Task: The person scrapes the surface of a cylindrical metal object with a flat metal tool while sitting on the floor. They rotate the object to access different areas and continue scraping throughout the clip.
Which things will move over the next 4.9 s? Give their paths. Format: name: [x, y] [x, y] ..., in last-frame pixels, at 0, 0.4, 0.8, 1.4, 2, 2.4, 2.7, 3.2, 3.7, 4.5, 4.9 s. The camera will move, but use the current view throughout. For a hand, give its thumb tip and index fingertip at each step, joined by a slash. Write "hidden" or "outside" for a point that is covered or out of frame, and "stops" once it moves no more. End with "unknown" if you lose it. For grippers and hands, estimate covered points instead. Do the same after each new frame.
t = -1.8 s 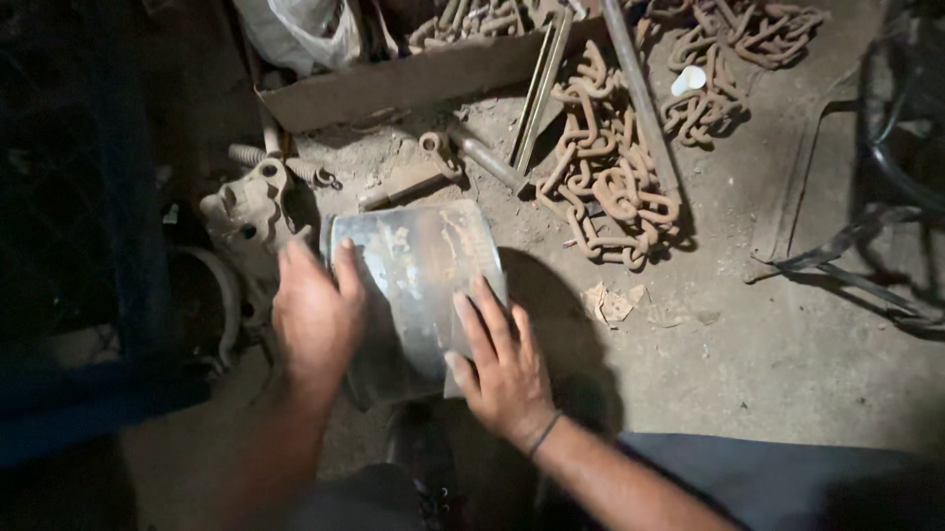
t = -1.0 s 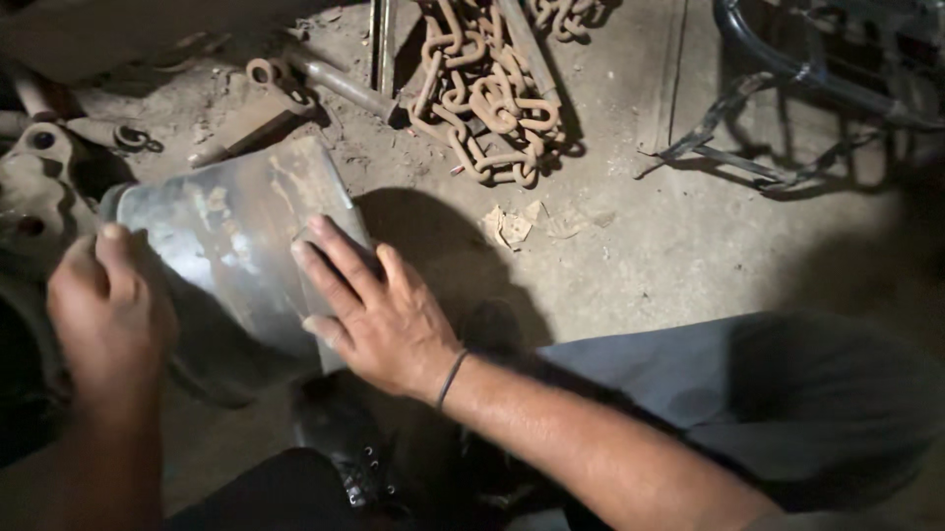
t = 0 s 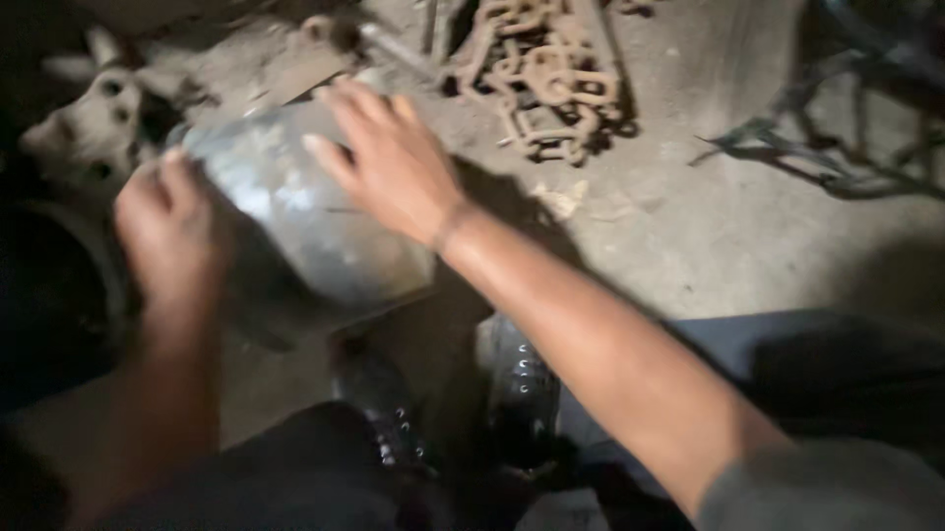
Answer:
rusty metal cylinder: [303, 221] [322, 224] [328, 225] [321, 211] [311, 213] [323, 225] [322, 214] [324, 221] [333, 219] [313, 214] [310, 214]
grey sandpaper sheet: [369, 103] [366, 157] [382, 275] [355, 221] [334, 248] [305, 138] [366, 173] [387, 251] [374, 171] [507, 232] [507, 232]
long flat metal file: [709, 153] [709, 153] [709, 153] [709, 153] [709, 153] [709, 153] [709, 153] [709, 153] [709, 153] [709, 153] [726, 171]
left hand: [174, 143]/[204, 185] [194, 171]/[215, 195] [209, 162]/[226, 188] [206, 160]/[232, 186] [190, 163]/[233, 174] [200, 162]/[231, 180] [202, 170]/[232, 192] [192, 157]/[223, 188] [198, 154]/[228, 179] [193, 158]/[213, 199] unknown
right hand: [318, 147]/[327, 93] [340, 170]/[339, 114] [364, 270]/[361, 197] [316, 281]/[299, 201] [291, 316]/[267, 244] [253, 166]/[262, 113] [332, 232]/[324, 166] [349, 255]/[346, 183] [357, 172]/[356, 126] [597, 198]/[618, 188] [675, 182]/[699, 177]

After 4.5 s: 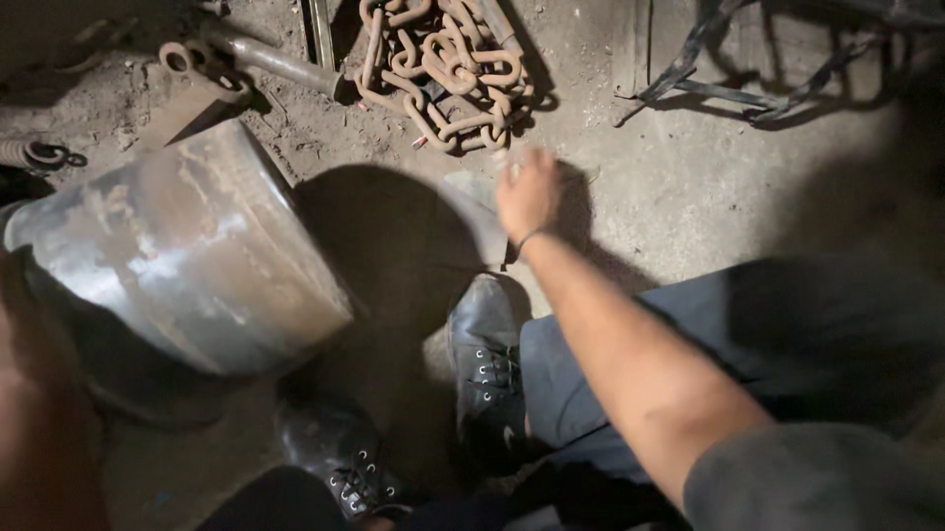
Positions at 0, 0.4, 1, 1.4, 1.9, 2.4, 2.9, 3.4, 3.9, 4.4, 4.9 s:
rusty metal cylinder: [177, 268] [173, 270] [166, 272] [161, 273] [175, 269] [165, 272] [194, 266] [204, 252] [212, 248] [206, 253] [196, 261]
long flat metal file: [635, 111] [623, 110] [608, 116] [523, 126] [409, 45] [379, 39] [355, 67] [355, 63] [308, 62] [184, 209] [85, 208]
right hand: [500, 165]/[520, 149] [578, 128]/[599, 118] [574, 135]/[588, 136] [491, 125]/[493, 132] [319, 143]/[316, 111] [283, 171]/[266, 136] [316, 127]/[296, 105] [310, 102]/[301, 100] [251, 118]/[247, 105] [99, 262]/[80, 246] [9, 267]/[12, 252]

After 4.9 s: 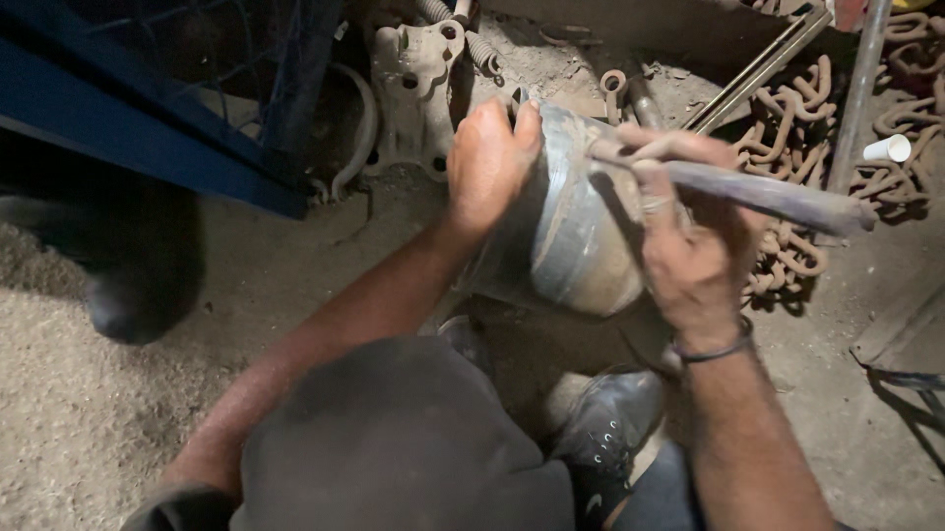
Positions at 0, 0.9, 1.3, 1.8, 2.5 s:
long flat metal file: [727, 183] [733, 251] [667, 235] [672, 213] [658, 215]
right hand: [649, 167]/[645, 159] [630, 190]/[628, 174] [622, 200]/[625, 181] [611, 187]/[612, 179] [614, 188]/[617, 171]

